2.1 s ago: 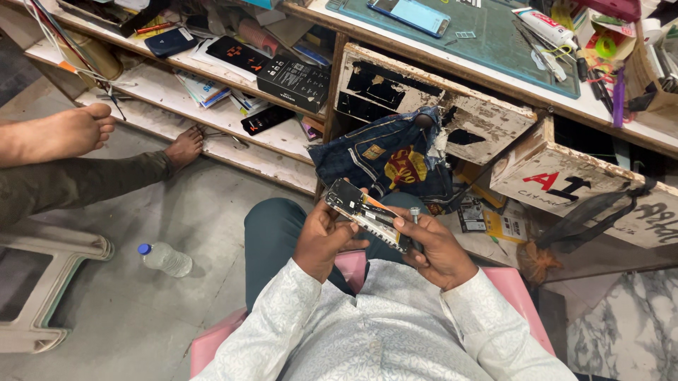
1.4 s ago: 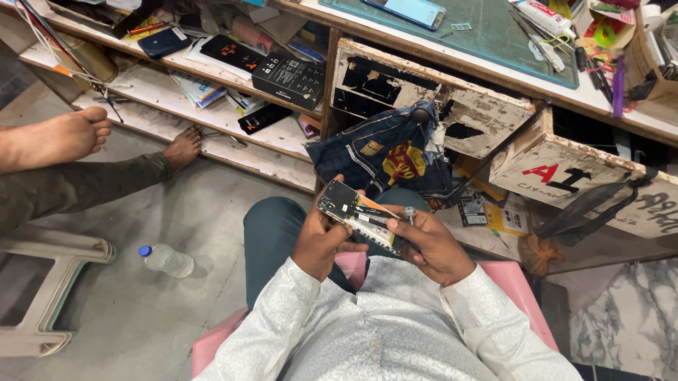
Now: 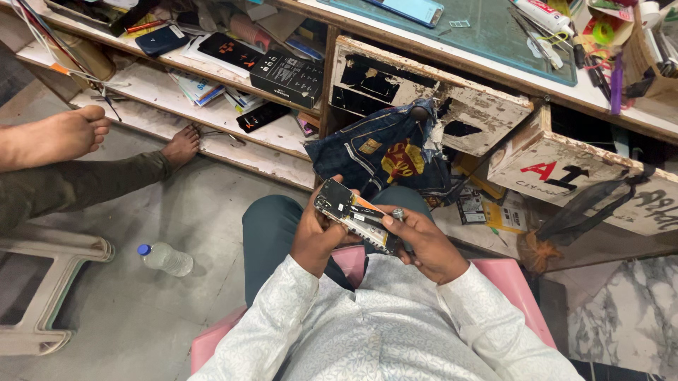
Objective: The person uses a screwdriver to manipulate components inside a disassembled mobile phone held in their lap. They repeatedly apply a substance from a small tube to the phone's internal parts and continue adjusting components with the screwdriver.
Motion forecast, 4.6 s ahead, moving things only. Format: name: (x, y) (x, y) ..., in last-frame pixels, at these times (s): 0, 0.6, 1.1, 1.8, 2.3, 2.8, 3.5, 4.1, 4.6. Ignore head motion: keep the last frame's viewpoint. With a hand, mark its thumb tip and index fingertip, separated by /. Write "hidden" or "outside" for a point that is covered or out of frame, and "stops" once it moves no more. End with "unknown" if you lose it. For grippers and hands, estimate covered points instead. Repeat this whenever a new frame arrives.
disassembled mobile phone: (357, 216) (357, 214) (358, 214) (359, 215) (360, 216) (362, 217) (371, 197) (375, 232) (378, 233)
small silver screwdriver: (398, 216) (398, 221) (397, 223) (402, 226) (401, 229) (403, 227) (411, 205) (407, 240) (412, 241)
left hand: (343, 225)/(337, 178) (343, 223)/(334, 177) (343, 225)/(336, 177) (347, 229)/(341, 178) (348, 230)/(341, 177) (348, 233)/(339, 177) (353, 210)/(345, 159) (357, 245)/(352, 189) (360, 248)/(353, 191)
right hand: (386, 218)/(372, 213) (372, 252)/(371, 201) (368, 251)/(368, 204) (371, 254)/(373, 204) (371, 257)/(374, 207) (375, 258)/(376, 206) (384, 239)/(387, 185) (395, 276)/(398, 219) (398, 279)/(397, 222)

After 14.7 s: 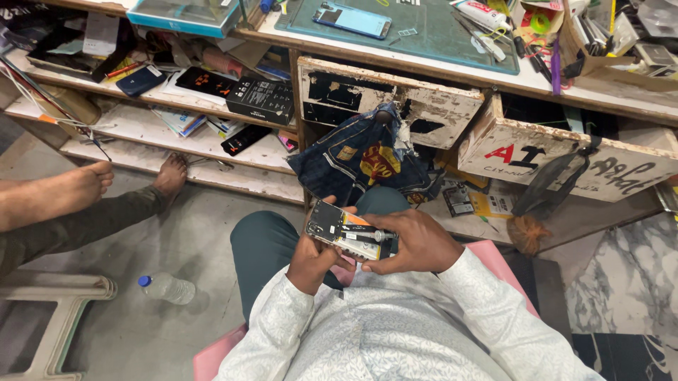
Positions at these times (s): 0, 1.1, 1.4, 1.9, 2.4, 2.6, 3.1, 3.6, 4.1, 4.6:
left hand: (340, 247)/(331, 198) (335, 239)/(334, 194) (335, 236)/(336, 197) (333, 235)/(336, 196) (328, 238)/(336, 197) (326, 239)/(337, 199) (329, 239)/(336, 201) (334, 244)/(337, 201) (336, 241)/(335, 197) (340, 248)/(335, 197)

